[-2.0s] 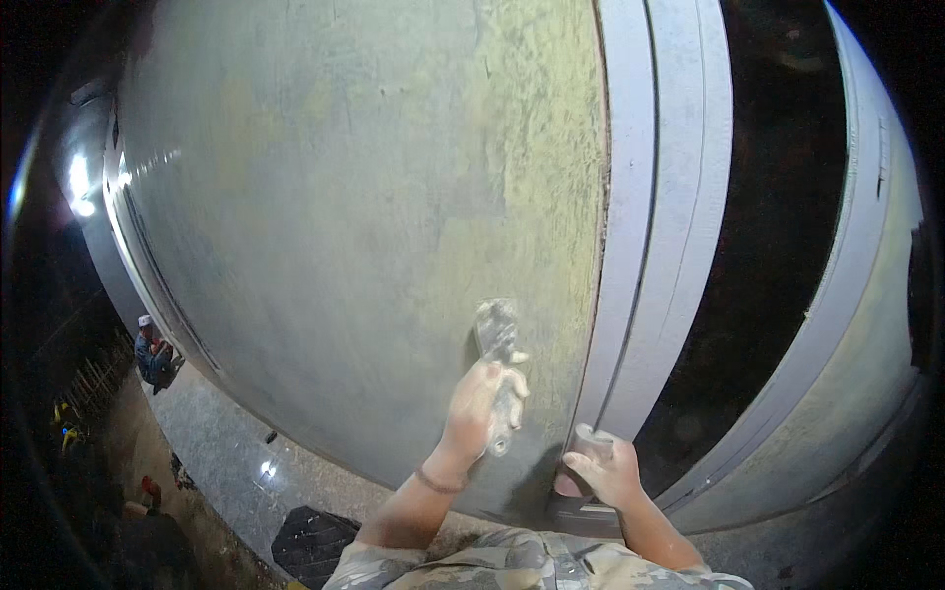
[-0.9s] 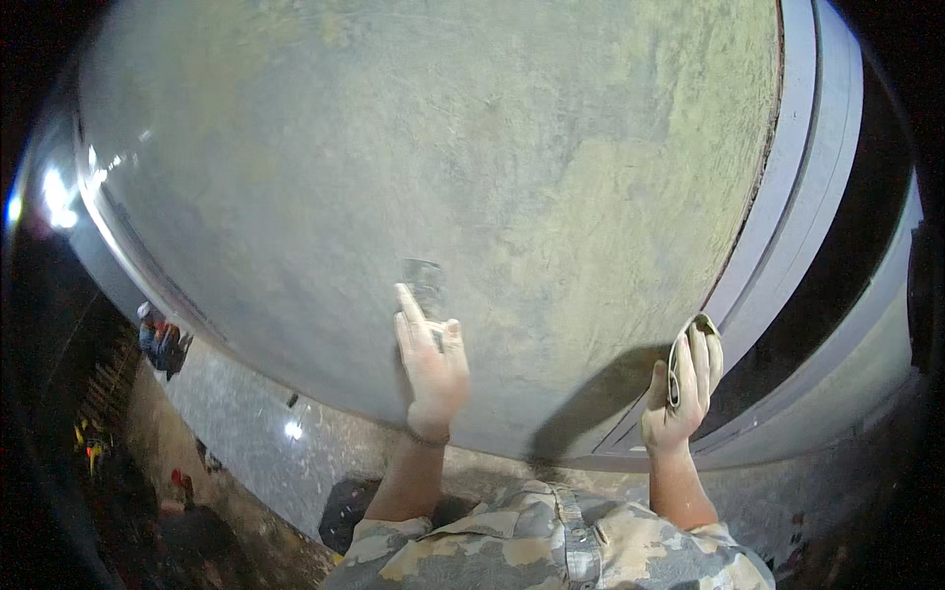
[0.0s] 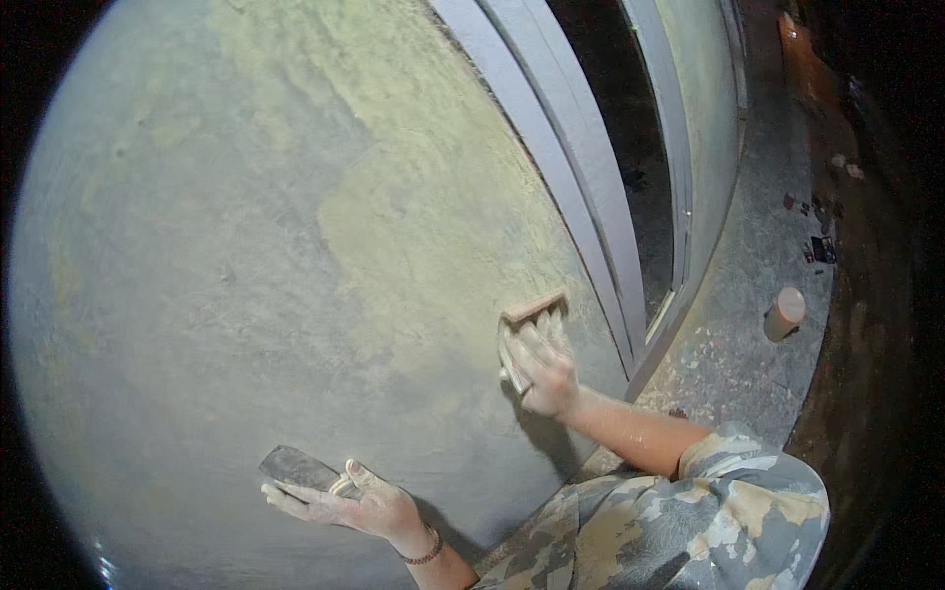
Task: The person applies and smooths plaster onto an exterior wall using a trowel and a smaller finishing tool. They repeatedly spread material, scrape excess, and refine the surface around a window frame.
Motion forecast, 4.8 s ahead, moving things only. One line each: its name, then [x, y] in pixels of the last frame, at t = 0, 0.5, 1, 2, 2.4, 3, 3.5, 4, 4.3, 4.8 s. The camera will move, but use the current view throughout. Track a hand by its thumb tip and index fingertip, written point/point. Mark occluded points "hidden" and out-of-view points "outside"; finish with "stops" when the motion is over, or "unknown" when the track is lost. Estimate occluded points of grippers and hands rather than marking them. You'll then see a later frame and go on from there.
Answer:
metal putty knife: [325, 478] [321, 471] [320, 469] [322, 463] [320, 459] [383, 384] [382, 382] [379, 383] stops
folded sandpaper sheet: [527, 332] [513, 351] [506, 311] [497, 173] [481, 161] [484, 289] [466, 317] [424, 275] [398, 212] [432, 150]
left hand: [342, 460]/[271, 479] [343, 464]/[270, 475] [344, 458]/[270, 471] [349, 452]/[274, 464] [346, 451]/[274, 461] [407, 391]/[323, 380] [403, 386]/[325, 372] stops
right hand: [501, 339]/[499, 305] [491, 363]/[485, 334] [486, 347]/[480, 313] [479, 271]/[474, 216] [474, 264]/[460, 212] [472, 316]/[453, 274] [457, 325]/[429, 291] [424, 298]/[386, 256] [401, 272]/[368, 219] [429, 165]/[392, 113]

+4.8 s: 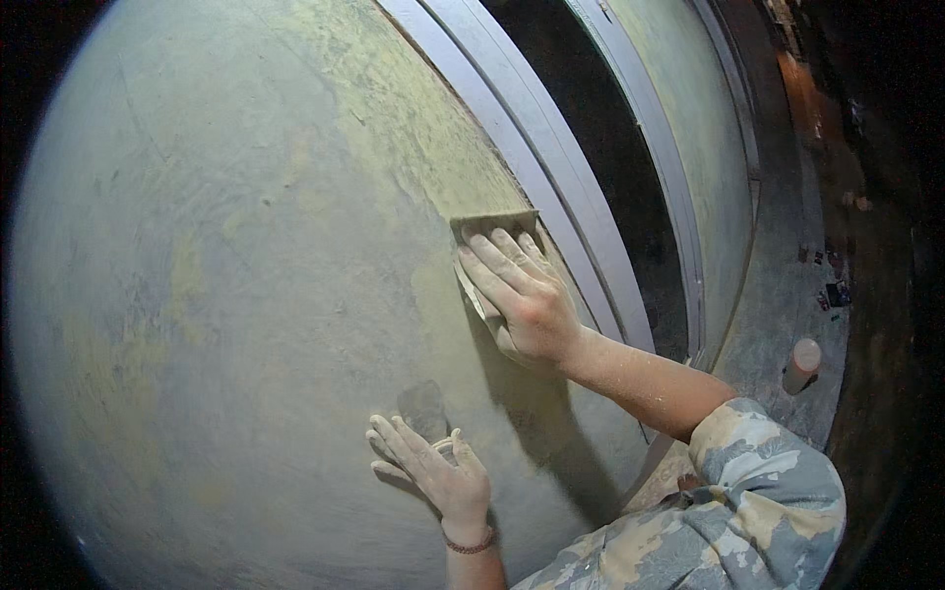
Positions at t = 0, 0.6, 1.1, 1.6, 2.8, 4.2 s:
folded sandpaper sheet: [492, 251] [477, 219] [496, 181] [500, 135] [433, 193] [553, 348]
right hand: [489, 262]/[462, 219] [477, 281]/[456, 236] [494, 268]/[476, 227] [496, 237]/[476, 191] [440, 223]/[415, 188] [543, 367]/[528, 340]

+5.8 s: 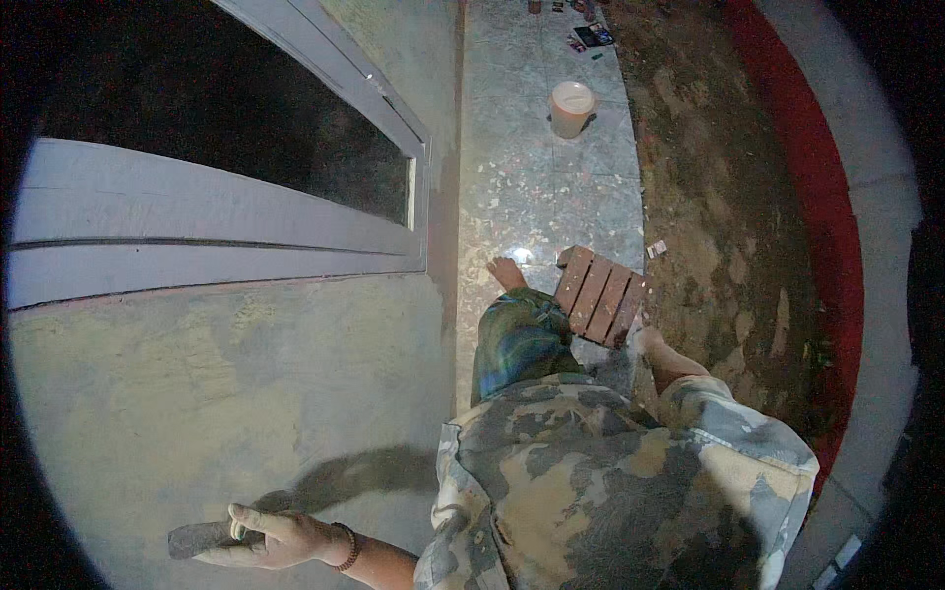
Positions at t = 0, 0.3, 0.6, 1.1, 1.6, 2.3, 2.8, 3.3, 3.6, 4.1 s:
metal putty knife: [222, 537] [225, 528] [238, 507] [257, 481] [328, 374] [335, 338] [327, 337] [332, 336] [333, 336] [325, 340]
folded sandpaper sheet: [636, 330] [614, 316] [551, 207] [439, 228] [428, 340] [403, 316] [405, 320] stops
small slatted wooden stool: [598, 296] [599, 291] [597, 270] hidden hidden hidden hidden hidden hidden hidden
left hand: [223, 504]/[193, 549] [227, 499]/[197, 540] [239, 480]/[208, 536] [264, 458]/[242, 510] [340, 373]/[325, 369] [340, 334]/[332, 321] [327, 328]/[328, 318] [330, 325]/[331, 318] [331, 326]/[332, 318] [320, 327]/[322, 320]
right hand: [630, 328]/[634, 325] [618, 315]/[616, 311] [541, 213]/[540, 209] [439, 225]/[438, 221] [426, 354]/[420, 352] [387, 321]/[378, 318] [379, 325]/[373, 323] [382, 325]/[377, 326] [382, 323]/[381, 325] [374, 326]/[372, 329]

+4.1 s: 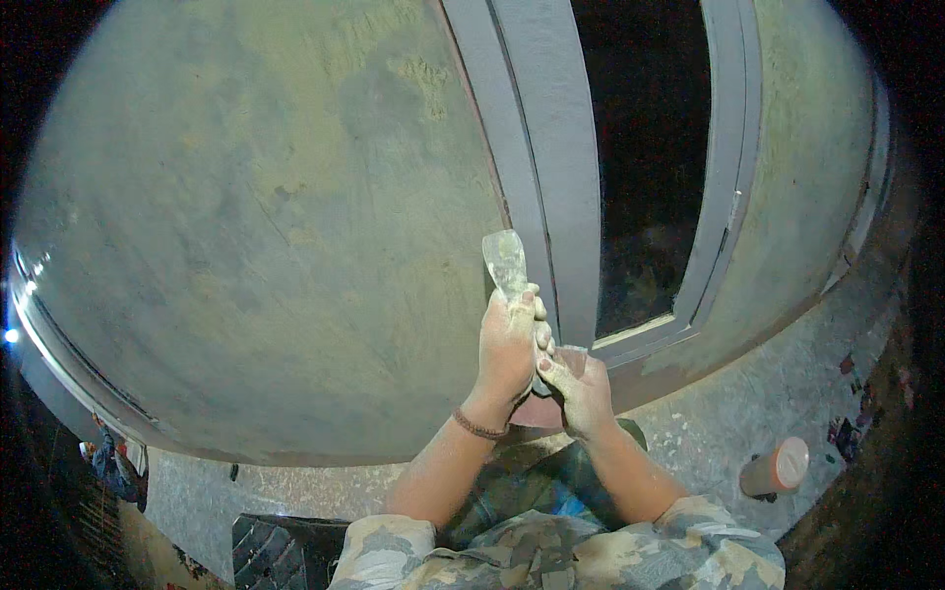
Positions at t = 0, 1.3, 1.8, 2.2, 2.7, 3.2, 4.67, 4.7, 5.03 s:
metal putty knife: [514, 295] [512, 267] [511, 272] [510, 295] [266, 499] [337, 463] [234, 513] [237, 525] [267, 561]
folded sandpaper sheet: [551, 392] [549, 374] [551, 380] [552, 388] [545, 383] [510, 389] [537, 152] [527, 130] [423, 24]
left hand: [530, 285]/[536, 286] [527, 258]/[535, 256] [527, 256]/[534, 257] [525, 287]/[533, 282] [285, 499]/[283, 495] [344, 456]/[345, 444] [260, 493]/[241, 472] [257, 509]/[237, 488] [272, 550]/[260, 549]
right hand: [540, 353]/[534, 353] [544, 332]/[539, 337] [542, 328]/[536, 331] [540, 355]/[532, 357] [549, 358]/[540, 346] [500, 382]/[502, 366] [520, 183]/[521, 144] [516, 163]/[511, 125] [435, 72]/[414, 42]

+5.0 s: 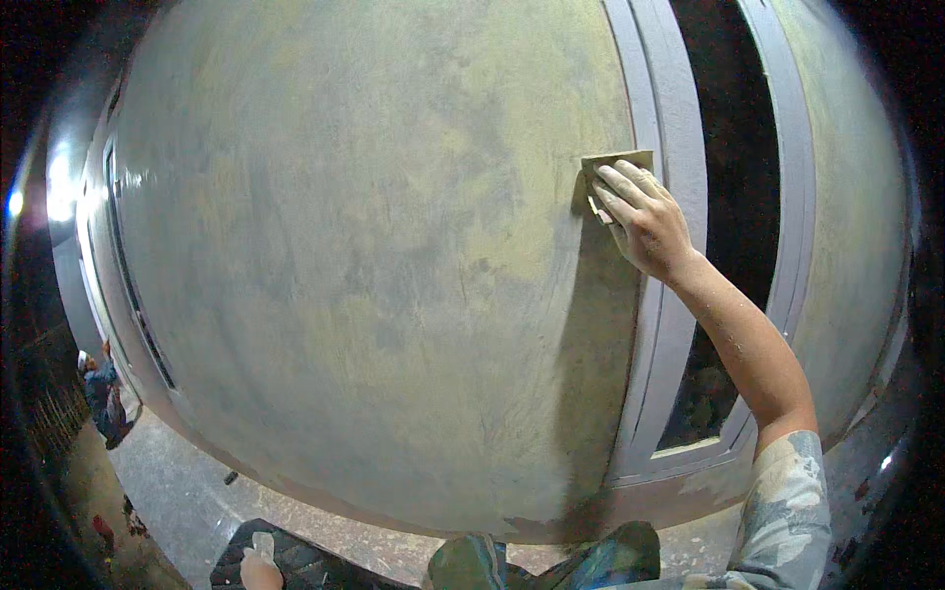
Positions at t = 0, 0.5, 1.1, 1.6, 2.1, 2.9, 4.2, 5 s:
metal putty knife: [263, 560] [266, 539] stops
folded sandpaper sheet: [613, 177] [574, 227] [572, 185] [584, 141] [579, 162] [573, 180] [597, 190] [612, 190]
left hand: [269, 554]/[253, 548] [393, 424]/[369, 397] [475, 267]/[448, 228] [475, 269]/[449, 227] [558, 205]/[550, 171] [561, 292]/[560, 281] [514, 286]/[501, 247] [510, 290]/[500, 250]
right hand: [611, 215]/[604, 188] [570, 261]/[561, 239] [571, 224]/[558, 203] [617, 188]/[571, 153] [597, 213]/[559, 165] [558, 197]/[565, 161] [592, 229]/[570, 187] [600, 220]/[625, 177]

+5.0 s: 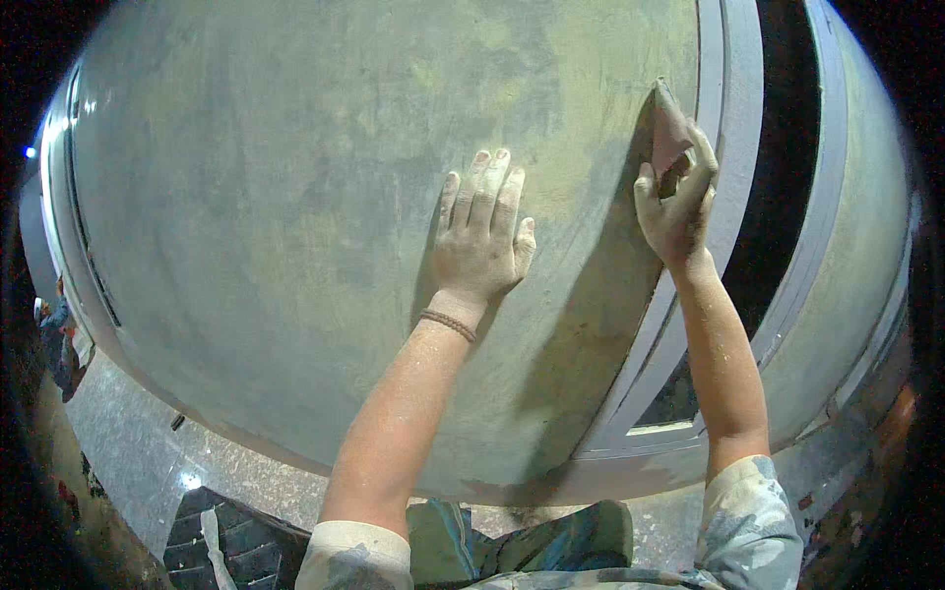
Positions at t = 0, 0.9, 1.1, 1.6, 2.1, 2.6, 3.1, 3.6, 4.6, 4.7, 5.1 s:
folded sandpaper sheet: [669, 136] [665, 142] [665, 139] [667, 130] [670, 83] [632, 73] [690, 33] [702, 16] [536, 135] [564, 67] [539, 135]
right hand: [642, 166]/[693, 126] [616, 162]/[648, 134] [624, 155]/[643, 153] [632, 145]/[659, 117] [625, 115]/[629, 63] [584, 110]/[587, 63] [638, 40]/[640, 7] [642, 47]/[640, 17] [569, 161]/[529, 144] [595, 123]/[556, 102] [580, 175]/[547, 161]

